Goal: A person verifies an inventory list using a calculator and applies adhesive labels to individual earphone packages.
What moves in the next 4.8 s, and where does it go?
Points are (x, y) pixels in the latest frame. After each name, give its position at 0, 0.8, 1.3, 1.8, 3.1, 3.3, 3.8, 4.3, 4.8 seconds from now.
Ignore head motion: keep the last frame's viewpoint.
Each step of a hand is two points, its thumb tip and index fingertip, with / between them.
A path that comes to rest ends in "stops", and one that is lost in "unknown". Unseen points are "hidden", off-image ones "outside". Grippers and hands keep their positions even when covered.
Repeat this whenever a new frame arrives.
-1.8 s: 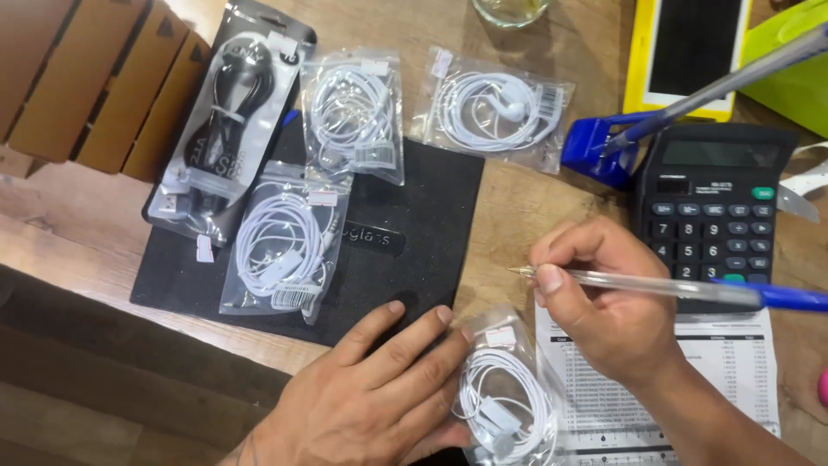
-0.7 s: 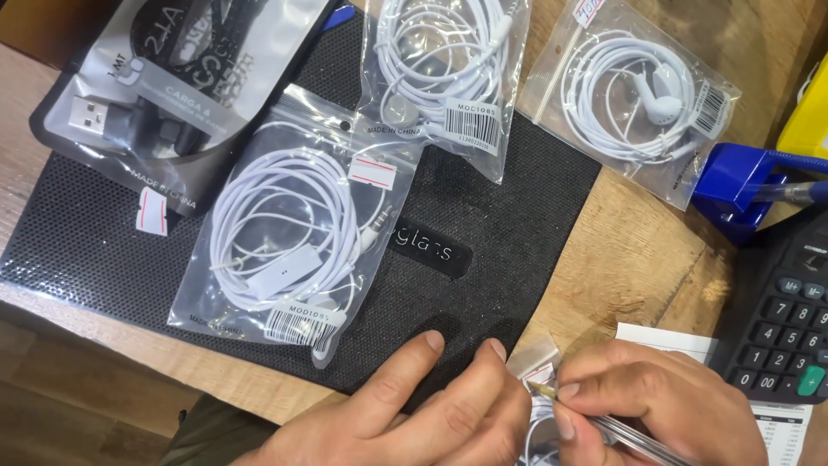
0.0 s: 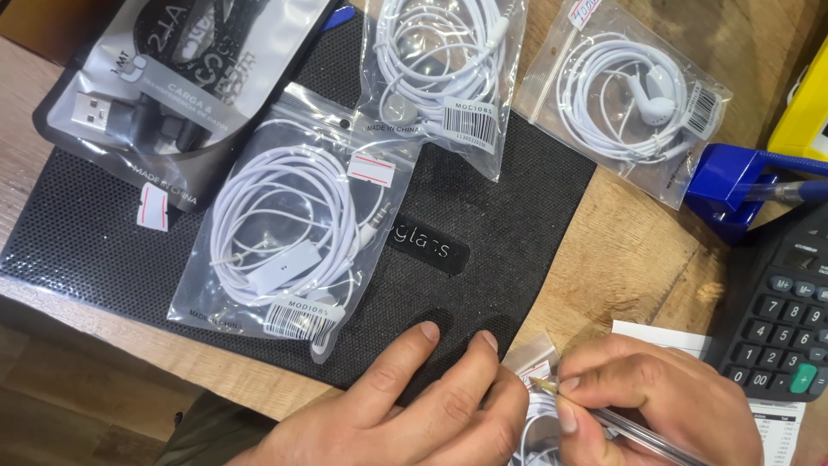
clear ballpoint pen with blue cap: (649, 439) (655, 438) (649, 441) (651, 436) outside (822, 386) (791, 365) outside outside
bag of white earphones: (541, 421) (542, 417) (541, 419) (543, 417) (572, 439) outside (658, 111) stops
bag of white earphones: (437, 58) (437, 58) (437, 58) (437, 58) (437, 58) (437, 58) (464, 69) (530, 395) (554, 465)
left hand: (493, 420)/(513, 386) (495, 410)/(511, 381) (493, 412)/(510, 380) (491, 409)/(509, 379) outside outside (499, 224)/outside outside/(566, 452) outside/(579, 432)
right hand: (560, 407)/(568, 407) (563, 405)/(576, 415) (558, 413)/(562, 408) (567, 408)/(573, 400) (636, 383)/(640, 379) (641, 371)/(638, 376) (606, 358)/(617, 365) (669, 353)/(665, 354) (681, 355)/(680, 349)

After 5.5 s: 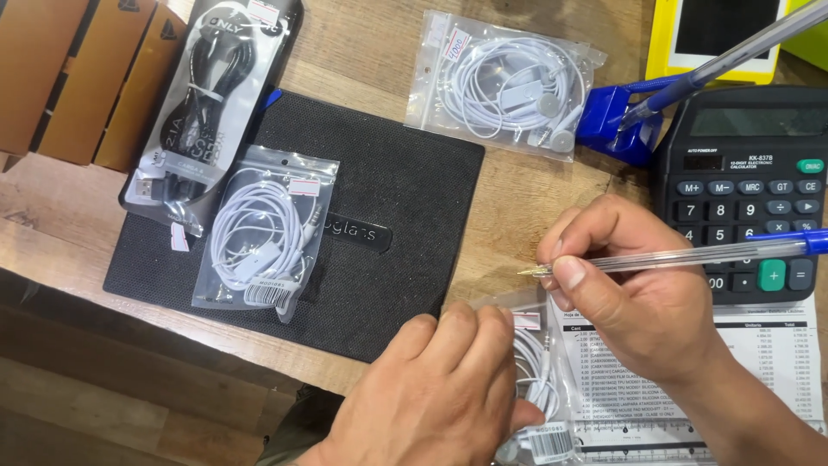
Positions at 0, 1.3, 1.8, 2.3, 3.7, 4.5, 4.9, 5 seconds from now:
clear ballpoint pen with blue cap: (692, 256) (685, 261) (669, 271) (604, 354) (571, 364) (565, 351) (609, 319) (631, 307)
bag of white earphones: (530, 382) (489, 403) (479, 405) (495, 372) (488, 356) (494, 356) (503, 368) (502, 363)
left hand: (540, 411)/(495, 338) (466, 368)/(464, 364) (446, 393)/(456, 364) (457, 371)/(455, 348) (446, 347)/(439, 322) (451, 346)/(439, 321) (437, 349)/(438, 340) (453, 363)/(457, 352)
right hand: (558, 266)/(568, 269) (553, 269)/(557, 271) (547, 278)/(556, 278) (498, 349)/(515, 345) (524, 366)/(521, 343) (520, 349)/(519, 340) (513, 321)/(529, 323) (517, 315)/(538, 316)

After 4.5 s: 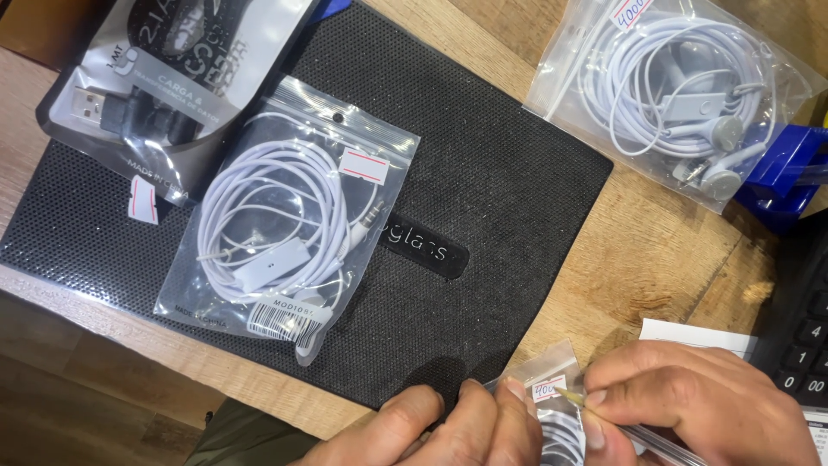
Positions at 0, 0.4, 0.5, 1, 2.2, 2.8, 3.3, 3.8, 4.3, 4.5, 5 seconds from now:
clear ballpoint pen with blue cap: (660, 445) (785, 458) (827, 454) outside outside outside outside outside outside outside outside
bag of white earphones: (554, 421) (561, 435) (561, 429) (496, 378) (645, 130) stops
bag of white earphones: (283, 223) (283, 223) (283, 223) (283, 223) (464, 438) (491, 431) (480, 407) (485, 441) (487, 429) (495, 437) outside
left hand: (540, 431)/(523, 391) (527, 437)/(522, 419) outside/(560, 453) outside outside (499, 385)/(488, 390) (476, 385)/(458, 384) (542, 384)/(520, 395) (480, 399)/(516, 385) (496, 429)/(525, 394) (539, 460)/outside
right hand: (596, 425)/(591, 410) (624, 411)/(640, 415) (639, 410)/(656, 410) (677, 388)/(686, 392) (675, 372)/(672, 372) (690, 382)/(678, 373) (670, 369)/(670, 364) (689, 374)/(676, 367) (683, 372)/(675, 367) stops

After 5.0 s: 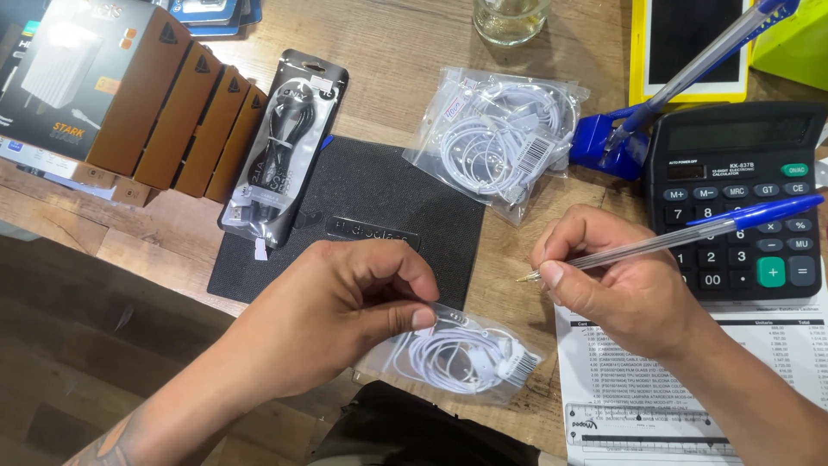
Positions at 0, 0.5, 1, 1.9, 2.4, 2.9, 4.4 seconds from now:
clear ballpoint pen with blue cap: (675, 238) (662, 322) (652, 322) (633, 332) (635, 325) (641, 325) (635, 314)
bag of white earphones: (453, 355) (495, 340) (508, 321) (506, 331) stops
left hand: (437, 317)/(426, 316) (466, 303)/(451, 296) (465, 292)/(457, 319) (485, 274)/(473, 293) (490, 280)/(505, 282) (490, 272)/(489, 287) (486, 276)/(503, 272)
right hand: (543, 274)/(552, 273) (532, 284)/(506, 260) (521, 288)/(513, 290) (512, 296)/(520, 307) (512, 299)/(516, 293) (509, 296)/(534, 274) (507, 290)/(532, 262)

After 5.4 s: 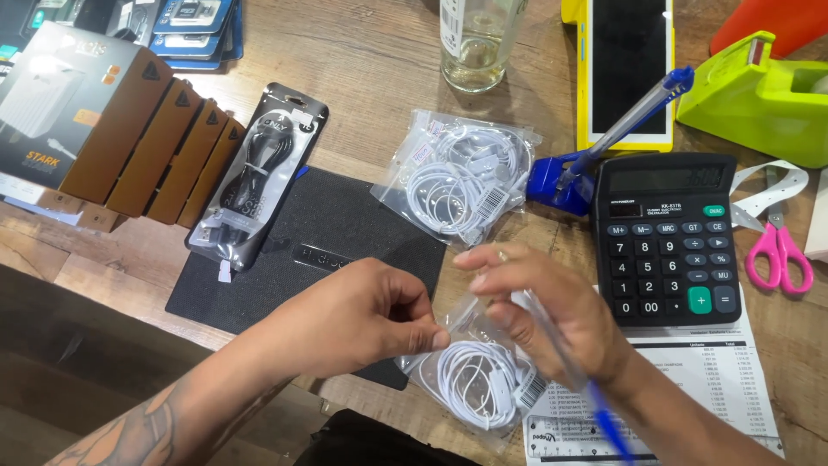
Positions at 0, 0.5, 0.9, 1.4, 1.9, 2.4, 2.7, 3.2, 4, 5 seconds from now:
clear ballpoint pen with blue cap: (565, 356) (522, 368) (512, 376) (523, 360) (532, 351) (536, 346) (544, 336) (536, 328) (522, 322) (547, 229)
bag of white earphones: (476, 373) (470, 382) (466, 380) (464, 365) (478, 358) (476, 357) (486, 350) (483, 344) (474, 345) (456, 338)
left hand: (452, 342)/(408, 348) (455, 333)/(426, 340) (464, 330)/(419, 346) (421, 311)/(436, 315) (440, 323)/(451, 322) (417, 321)/(443, 328) (451, 327)/(429, 330) (455, 298)/(420, 315) (439, 318)/(439, 310) (423, 362)/(442, 322)
right hand: (486, 316)/(472, 296) (466, 330)/(465, 325) (464, 323)/(470, 326) (469, 314)/(462, 321) (468, 303)/(467, 308) (465, 304)/(466, 291) (473, 299)/(489, 276) (477, 292)/(491, 269) (478, 286)/(483, 267) (542, 237)/(529, 251)

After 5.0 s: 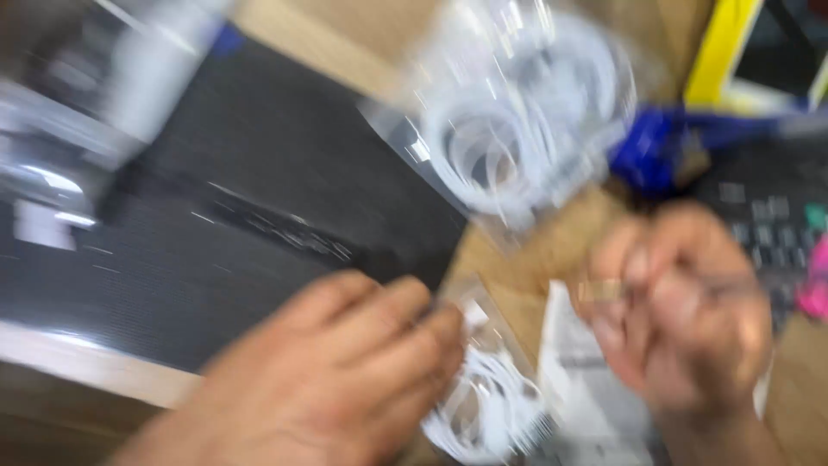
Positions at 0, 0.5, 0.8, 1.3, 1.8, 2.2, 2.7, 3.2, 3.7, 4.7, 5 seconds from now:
clear ballpoint pen with blue cap: (712, 282) (824, 314) hidden outside outside outside outside outside outside outside outside
bag of white earphones: (485, 388) (481, 426) (474, 440) (460, 421) (466, 433) (450, 463) (468, 453) (432, 401) (469, 424) (487, 453) (485, 449)
clear plastic ruler: (625, 449) (625, 449) (625, 449) (625, 449) (658, 442) outside outside (670, 456) outside stops
left hand: (435, 424)/(461, 355) (441, 459)/(478, 363) (429, 418)/(482, 375) (413, 382)/(477, 371) (396, 386)/(482, 374) (404, 412)/(464, 379) (410, 425)/(459, 381) (391, 400)/(422, 346) (440, 447)/(451, 352) (454, 464)/(479, 389) outside/(475, 389)
right hand: (730, 316)/(636, 289) (672, 318)/(612, 301) unknown

